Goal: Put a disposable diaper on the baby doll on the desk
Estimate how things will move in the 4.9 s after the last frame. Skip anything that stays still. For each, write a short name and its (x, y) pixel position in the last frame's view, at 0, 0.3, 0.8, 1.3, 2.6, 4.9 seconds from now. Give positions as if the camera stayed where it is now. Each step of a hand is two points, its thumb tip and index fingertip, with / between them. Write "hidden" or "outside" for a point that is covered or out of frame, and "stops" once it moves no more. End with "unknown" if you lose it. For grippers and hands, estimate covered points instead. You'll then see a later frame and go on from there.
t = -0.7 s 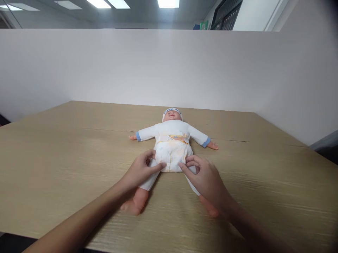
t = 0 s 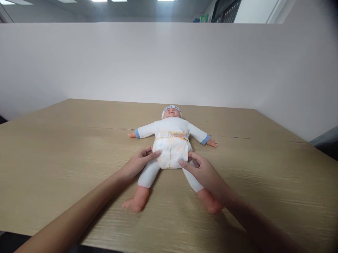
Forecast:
baby doll in white outfit: (172, 141) (172, 141) (172, 141) (172, 141) (171, 143) outside
white disposable diaper: (172, 150) (172, 150) (172, 151) (171, 151) (171, 152) outside
left hand: (162, 152)/(164, 153) (162, 151)/(164, 153) (156, 151)/(153, 159) (155, 152)/(155, 159) (153, 133)/(147, 128) outside
right hand: (179, 160)/(178, 159) (180, 158)/(182, 162) (182, 159)/(181, 158) (181, 159)/(187, 161) (192, 136)/(194, 130) unknown

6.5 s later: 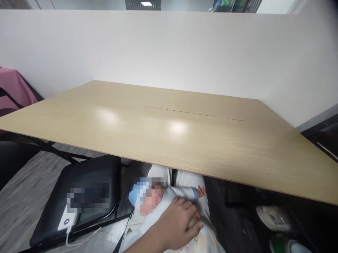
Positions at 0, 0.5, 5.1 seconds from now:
baby doll in white outfit: (174, 218) (175, 220) (158, 212)
white disposable diaper: (203, 240) (197, 239) (197, 182)
left hand: (204, 229)/(198, 222) (189, 244)/(194, 228) (182, 241)/(193, 227)

